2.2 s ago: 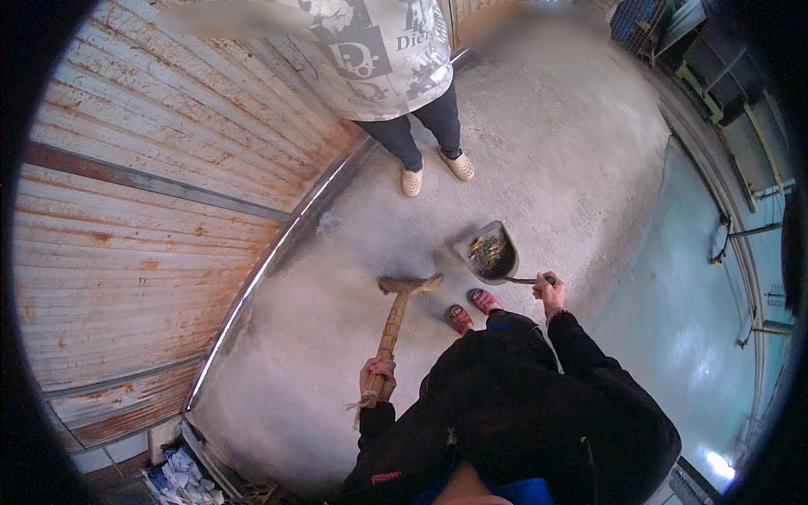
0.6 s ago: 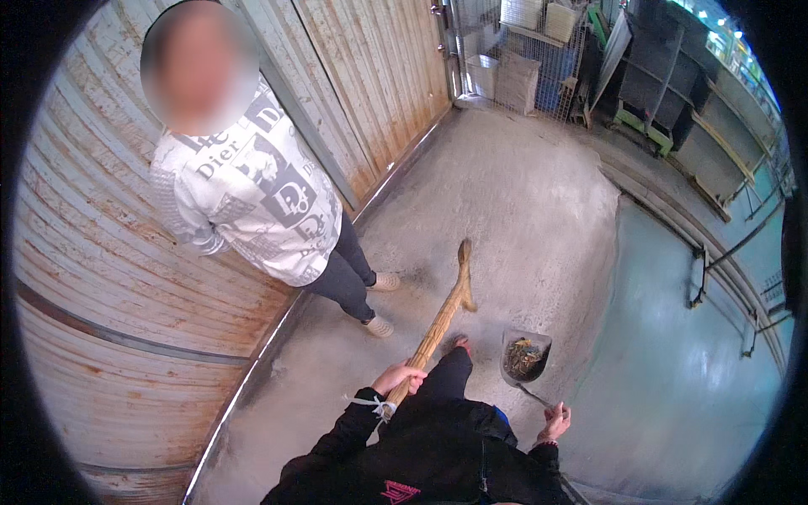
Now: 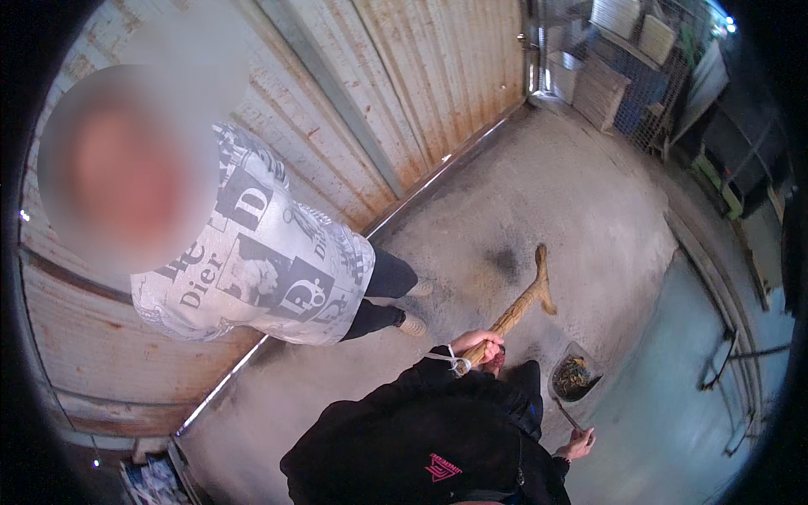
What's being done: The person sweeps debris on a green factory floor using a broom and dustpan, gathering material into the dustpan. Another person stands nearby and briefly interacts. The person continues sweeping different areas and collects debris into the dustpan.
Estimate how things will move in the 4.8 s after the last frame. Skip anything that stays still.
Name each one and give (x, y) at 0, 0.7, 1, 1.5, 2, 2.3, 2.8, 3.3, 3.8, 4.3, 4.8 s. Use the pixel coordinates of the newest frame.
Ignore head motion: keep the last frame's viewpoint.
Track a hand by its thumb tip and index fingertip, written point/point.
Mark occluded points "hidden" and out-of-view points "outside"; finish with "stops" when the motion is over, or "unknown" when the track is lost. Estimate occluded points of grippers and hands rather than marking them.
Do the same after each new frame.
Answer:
straw broom: (515, 312) (513, 297) (510, 322) (489, 340) (488, 344) (496, 339) (477, 305) (453, 246) (519, 171) (586, 123) (615, 186)
long-handled dustpan: (574, 377) (583, 326) (581, 335) (565, 359) (567, 354) (576, 346) (584, 334) (582, 282) (599, 222) (638, 194) (638, 193)
left hand: (500, 339)/(494, 341) (504, 334)/(497, 337) (505, 352)/(498, 355) (484, 368)/(478, 371) (485, 371)/(477, 376) (482, 365)/(475, 370) (474, 339)/(468, 343) (470, 282)/(467, 283) (512, 204)/(507, 201) (584, 152)/(577, 147) (606, 204)/(600, 197)
right hand: (594, 428)/(589, 429) (624, 383)/(618, 386) (623, 388)/(618, 390) (611, 391)/(608, 391) (613, 383)/(608, 385) (618, 384)/(618, 383) (624, 385)/(619, 388) (639, 339)/(637, 341) (661, 283)/(658, 287) (671, 225)/(669, 229) (663, 218)/(663, 223)

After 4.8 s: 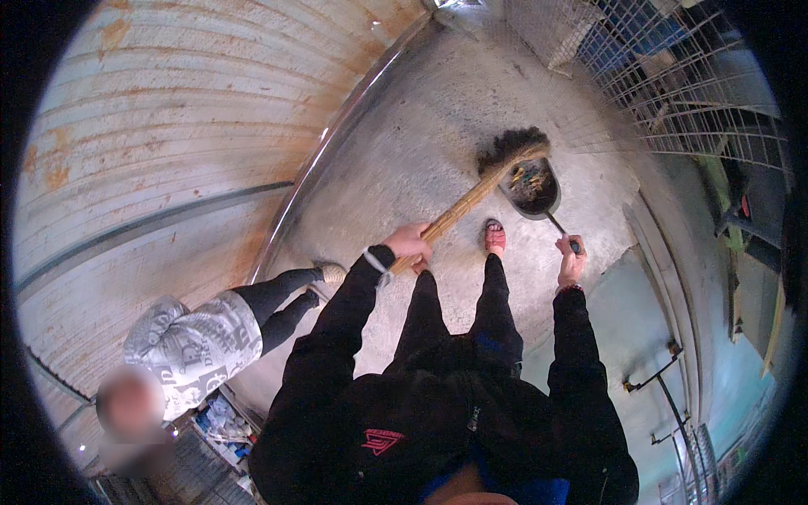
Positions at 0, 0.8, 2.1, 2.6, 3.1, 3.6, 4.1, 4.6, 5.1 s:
straw broom: (467, 202) (419, 202) (357, 342) (351, 381) (352, 355) (372, 352) (374, 346) (380, 331) (389, 332)
long-handled dustpan: (532, 187) (513, 187) (486, 215) (419, 238) (404, 236) (421, 239) (413, 238) (422, 234) (417, 258)
left hand: (427, 253)/(436, 225) (417, 255)/(411, 238) (378, 392)/(372, 366) (378, 394)/(379, 396) (380, 378)/(377, 369) (396, 368)/(395, 363) (390, 353)/(390, 350) (403, 352)/(402, 351) (409, 351)/(408, 351)
right hand: (566, 235)/(565, 242) (560, 237)/(559, 244) (538, 209)/(542, 209) (466, 212)/(477, 206) (465, 208)/(474, 205) (452, 202)/(465, 197) (444, 203)/(456, 198) (469, 206)/(477, 203) (475, 239)/(482, 238)

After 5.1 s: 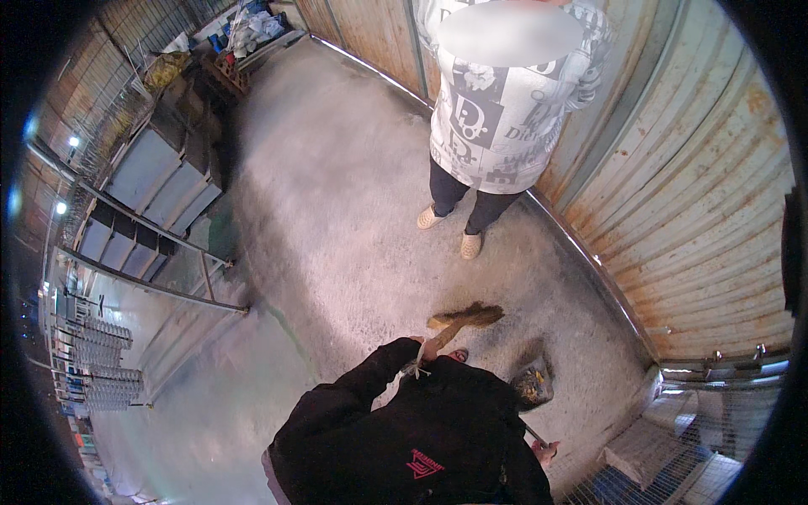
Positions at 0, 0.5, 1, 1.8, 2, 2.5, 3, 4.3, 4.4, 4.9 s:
straw broom: (444, 336) (445, 330) (443, 330) (439, 331) (439, 331) (485, 317) (549, 339) (615, 464) (617, 472) outside
long-handled dustpan: (533, 384) (533, 390) (531, 391) (538, 381) (543, 380) (561, 391) (540, 427) (555, 495) (553, 500) outside
left hand: (423, 357)/(419, 353) (410, 361)/(407, 360) (411, 362)/(411, 357) (414, 359)/(408, 357) (416, 353)/(410, 352) (473, 329)/(465, 329) (537, 335)/(533, 335) (615, 447)/(616, 446) (619, 456)/(619, 456) (615, 496)/(613, 498)
right hand: (559, 442)/(553, 442) (554, 445)/(548, 446) (553, 445)/(545, 446) (554, 444)/(551, 442) (555, 447)/(548, 449) (529, 463)/(524, 462) (509, 472)/(504, 470) (514, 499)/(512, 495) (517, 502)/(515, 497) outside/(531, 504)

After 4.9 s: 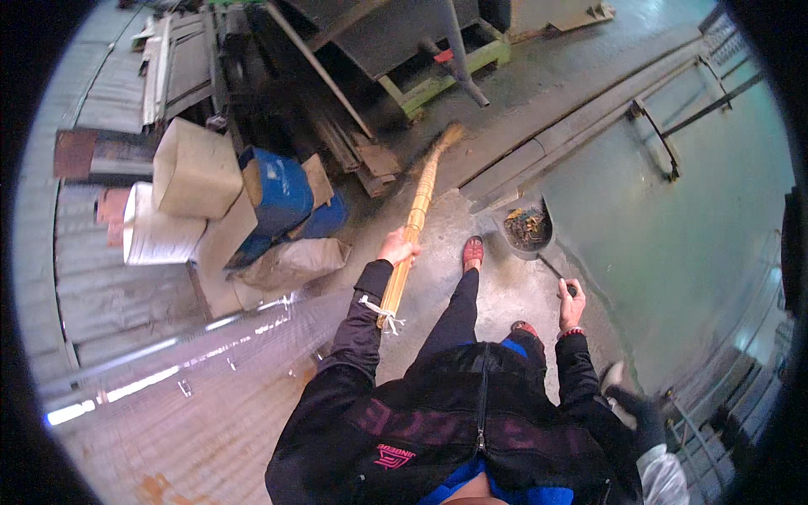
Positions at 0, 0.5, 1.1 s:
straw broom: (414, 221) (421, 167) (419, 158)
long-handled dustpan: (525, 227) (500, 172) (516, 160)
left hand: (417, 250)/(415, 237) (414, 194)/(414, 182) (361, 208)/(373, 188)
right hand: (564, 282)/(564, 287) (535, 219)/(538, 225) (535, 193)/(539, 199)

